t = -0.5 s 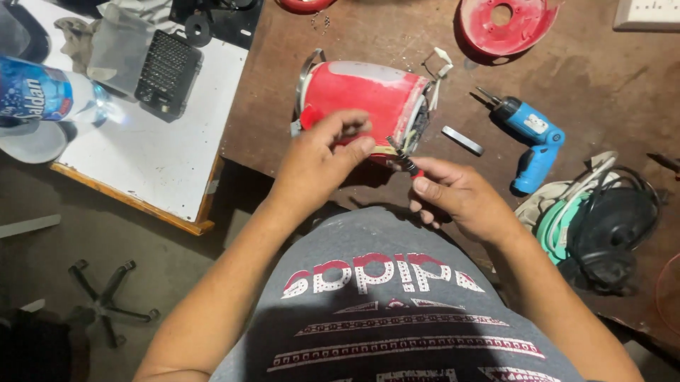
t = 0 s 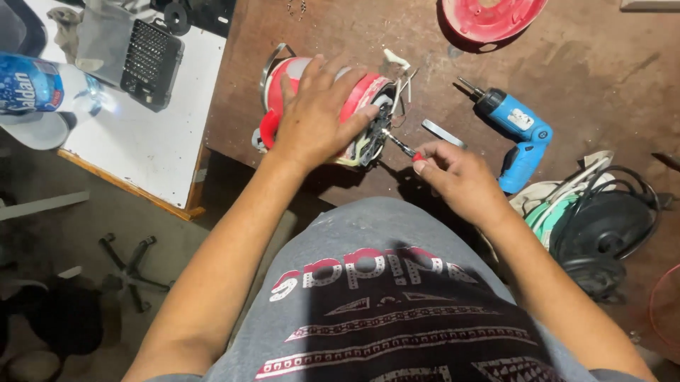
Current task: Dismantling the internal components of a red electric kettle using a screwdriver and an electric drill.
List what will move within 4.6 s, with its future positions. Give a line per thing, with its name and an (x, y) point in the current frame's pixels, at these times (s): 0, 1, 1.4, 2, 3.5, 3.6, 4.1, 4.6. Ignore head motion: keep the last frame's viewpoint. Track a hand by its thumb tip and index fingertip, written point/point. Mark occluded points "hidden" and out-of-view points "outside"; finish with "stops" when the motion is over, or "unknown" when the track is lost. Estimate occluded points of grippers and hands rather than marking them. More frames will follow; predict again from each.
red electric kettle body: (327, 110) (352, 96) (351, 97) (334, 98) stops
red-handled screwdriver: (418, 157) (419, 128) (421, 130) (400, 119) (412, 119) (413, 114) (416, 113) (408, 113)
left hand: (378, 109)/(365, 69) (388, 77)/(378, 63) (388, 75)/(377, 62) (377, 72)/(365, 63) (382, 65)/(368, 61) stops
right hand: (418, 165)/(417, 164) (425, 125)/(414, 142) (425, 124)/(406, 141) (419, 135)/(405, 111) (411, 109)/(435, 141) (411, 122)/(441, 124) (412, 129)/(439, 117) (409, 118)/(440, 120)

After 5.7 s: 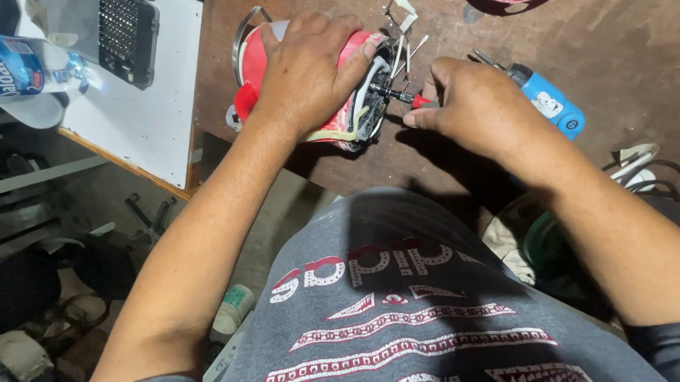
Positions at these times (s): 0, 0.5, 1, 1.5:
red electric kettle body: (313, 83) (314, 81) (311, 84) (233, 118)
red-handled screwdriver: (420, 102) (417, 106) (439, 118) (441, 134)
left hand: (374, 48)/(364, 34) (376, 47)/(363, 33) (373, 50)/(359, 27) (261, 227)/(273, 170)
right hand: (408, 120)/(446, 107) (412, 98)/(441, 125) (432, 136)/(465, 125) (441, 147)/(455, 141)

